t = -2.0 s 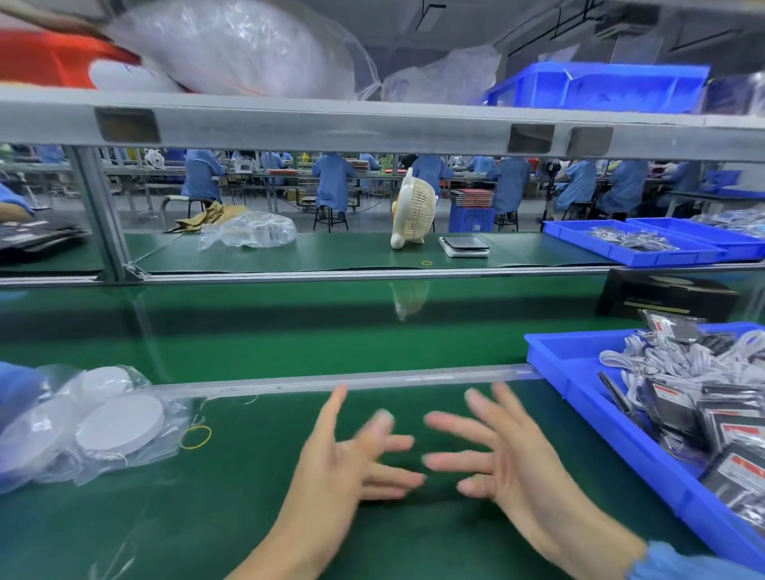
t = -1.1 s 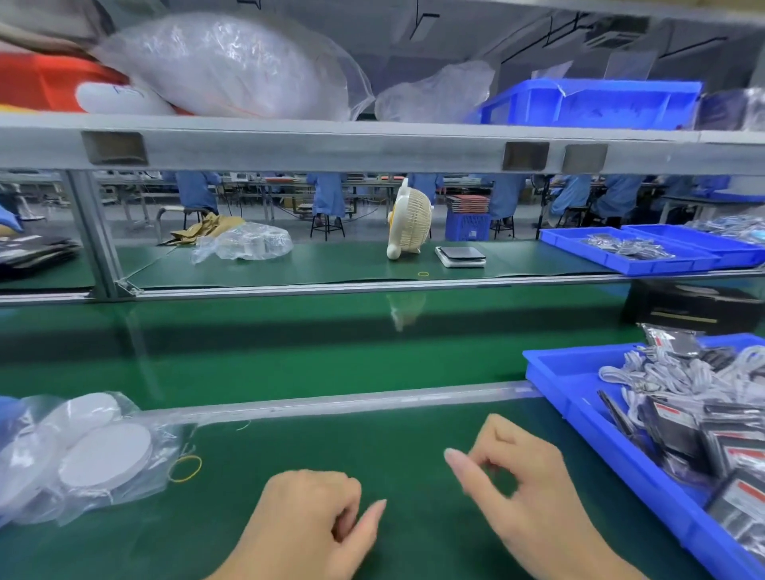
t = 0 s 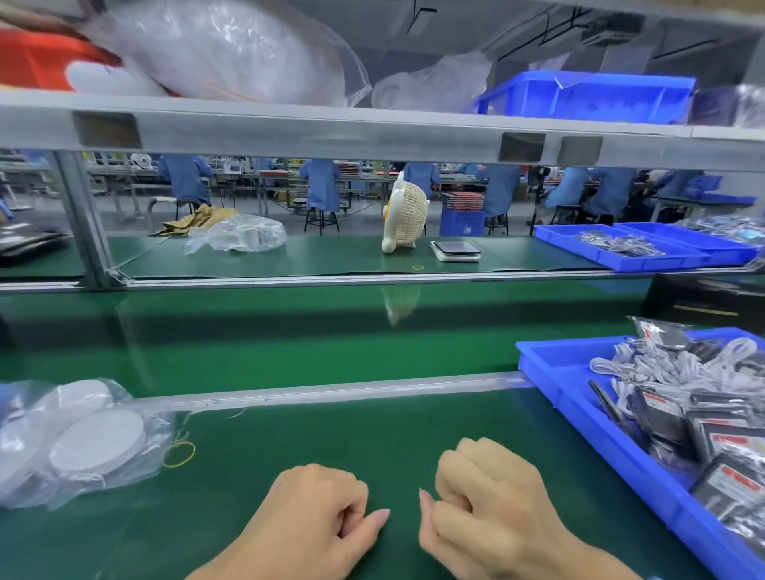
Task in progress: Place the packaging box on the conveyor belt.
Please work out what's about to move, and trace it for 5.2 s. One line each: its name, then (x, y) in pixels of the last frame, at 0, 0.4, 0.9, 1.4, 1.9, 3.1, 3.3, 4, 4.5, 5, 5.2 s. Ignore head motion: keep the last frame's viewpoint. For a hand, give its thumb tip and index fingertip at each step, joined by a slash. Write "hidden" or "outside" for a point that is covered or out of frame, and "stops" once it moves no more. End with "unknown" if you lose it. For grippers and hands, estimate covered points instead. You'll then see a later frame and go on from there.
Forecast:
left hand: (390, 520)/(346, 522) (385, 516)/(343, 521) (352, 435)/(323, 482) (348, 442)/(328, 484) (349, 444)/(332, 488) (207, 390)/(138, 346) (242, 399)/(268, 399) (286, 428)/(278, 436) (289, 424)/(294, 432) (314, 432)/(318, 408) (337, 480)/(329, 395)
right hand: (427, 472)/(474, 512) (462, 447)/(497, 468) (507, 397)/(501, 369) (499, 410)/(539, 453) (523, 415)/(577, 350) (515, 413)/(594, 329) (529, 389)/(519, 372) (492, 412)/(506, 436) (498, 409)/(487, 426) (499, 401)/(483, 404) (476, 443)/(454, 406)

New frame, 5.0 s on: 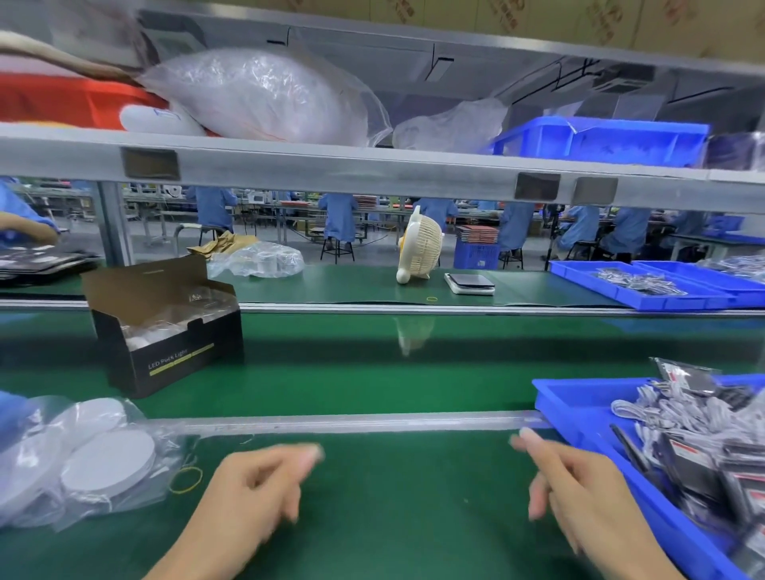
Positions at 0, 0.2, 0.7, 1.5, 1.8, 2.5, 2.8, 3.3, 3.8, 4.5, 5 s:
left hand: (324, 465)/(329, 439) (345, 518)/(341, 426) (337, 480)/(299, 377) (367, 562)/(333, 536) (357, 542)/(343, 514) (388, 496)/(385, 420) (377, 526)/(353, 403) unknown
right hand: (517, 442)/(498, 444) (491, 486)/(468, 445) (494, 476)/(475, 422) (486, 473)/(513, 493) (488, 477)/(498, 482) (447, 499)/(483, 471) (485, 468)/(528, 452) unknown

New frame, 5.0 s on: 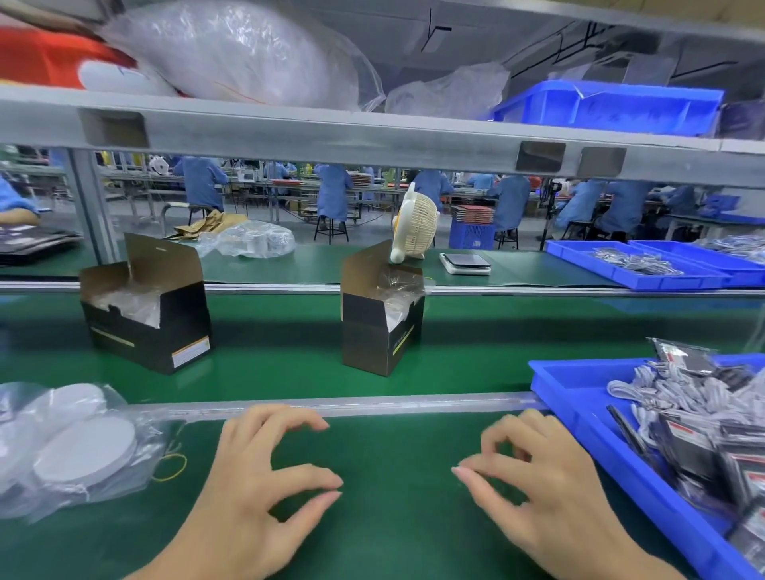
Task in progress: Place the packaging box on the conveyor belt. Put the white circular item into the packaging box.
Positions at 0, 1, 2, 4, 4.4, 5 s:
black LED puck light box: (381, 311) (381, 311) (381, 311) (392, 422) (339, 466) (350, 503)
black LED puck light box: (147, 306) (147, 306) (147, 306) hidden hidden (317, 303)
left hand: (339, 490)/(339, 488) (359, 471)/(264, 347) (388, 512)/(401, 503) unknown
right hand: (455, 469)/(469, 476) (462, 502)/(550, 334) (461, 446)/(471, 497) (401, 466)/(389, 435) (278, 568)/(250, 544) (637, 433)/(645, 442)

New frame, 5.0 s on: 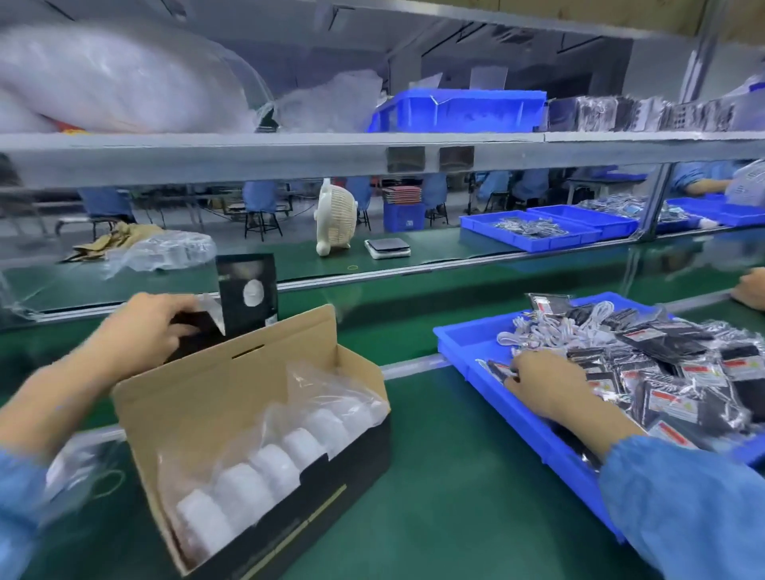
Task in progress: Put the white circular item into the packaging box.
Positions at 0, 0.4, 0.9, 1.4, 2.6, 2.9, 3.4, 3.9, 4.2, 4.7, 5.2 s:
black LED puck light box: (263, 460) (263, 460) (326, 433) (346, 407) (317, 401) (339, 399) (374, 408) (379, 401) (366, 399) (374, 406) (351, 445)
black LED puck light box: (233, 309) (158, 403) stops
small remote control in plastic bag: (500, 372) (499, 376) (272, 402) hidden (272, 392) (272, 392) (272, 392) (272, 392) (272, 392) (272, 392) hidden
coiled white cable: hidden hidden hidden hidden hidden (497, 354) (509, 373) (309, 435) (298, 427) hidden hidden
left hand: (186, 334)/(209, 322) (81, 345)/(56, 279) (237, 421)/(266, 362) (393, 433)/(376, 370) (351, 540)/(344, 433) (340, 530)/(333, 450) (362, 540)/(354, 479) (310, 447)/(354, 442) (280, 380)/(272, 365) (316, 413)/(309, 374) (297, 437)/(310, 415)
right hand: (510, 369)/(518, 375) (516, 378)/(525, 386) (341, 371)/(312, 366) (531, 373)/(538, 362) (475, 354)/(497, 371) (488, 366)/(482, 362) (492, 364)/(499, 363) (294, 391)/(302, 394) (316, 429)/(322, 435) (463, 317)/(459, 291) (431, 430)/(409, 405)

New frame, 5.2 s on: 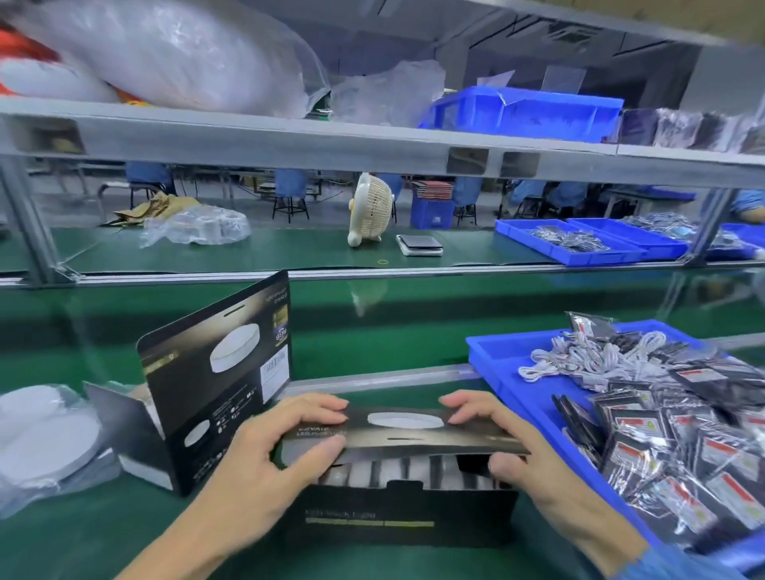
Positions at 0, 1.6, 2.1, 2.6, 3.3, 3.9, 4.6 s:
black LED puck light box: (400, 469) (333, 466) (375, 319) (449, 296) stops
black LED puck light box: (201, 389) (201, 389) (238, 397) (280, 407) (341, 416) (357, 420) (338, 414)
small remote control in plastic bag: hidden hidden hidden hidden (564, 405) (436, 325) (359, 423)
left hand: (334, 444)/(347, 421) (351, 473)/(363, 449) unknown
right hand: (478, 458)/(449, 423) (401, 464)/(407, 452) (397, 330)/(383, 313) (556, 415)/(559, 390) (569, 413)/(584, 410) (449, 316)/(446, 281) (396, 383)/(387, 381)

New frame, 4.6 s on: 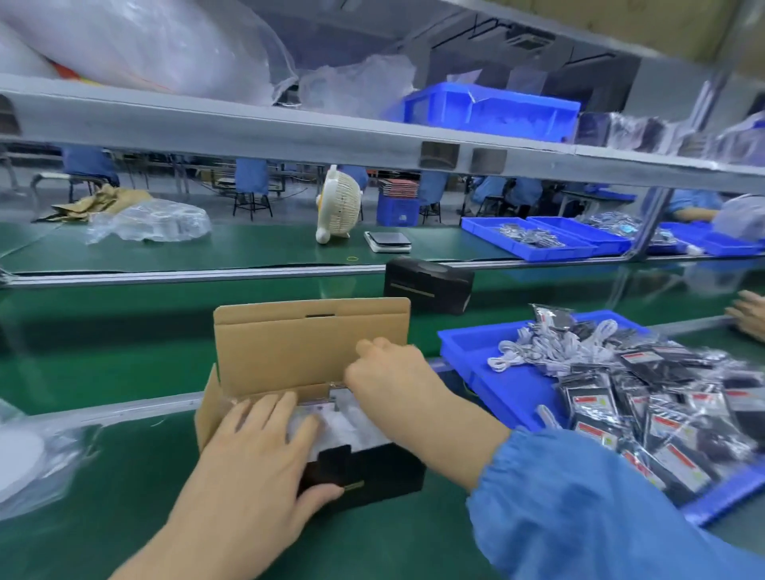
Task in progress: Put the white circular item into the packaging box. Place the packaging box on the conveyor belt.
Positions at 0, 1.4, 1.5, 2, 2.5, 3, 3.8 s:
black LED puck light box: (313, 413) (304, 416) (304, 416) (313, 419) (311, 468) (313, 468) (308, 475)
coiled white cable: hidden (243, 420) (226, 425) hidden hidden hidden hidden
left hand: (339, 483)/(297, 454) (193, 471)/(226, 476) (137, 385)/(148, 365) (249, 423)/(249, 379) (263, 486)/(273, 452) (259, 471)/(284, 436) (274, 496)/(289, 467)
right hand: (372, 378)/(362, 376) (217, 447)/(236, 429) (209, 459)/(225, 426) (426, 353)/(425, 320) (386, 449)/(365, 419) (386, 440)/(368, 415) (356, 483)/(351, 481)

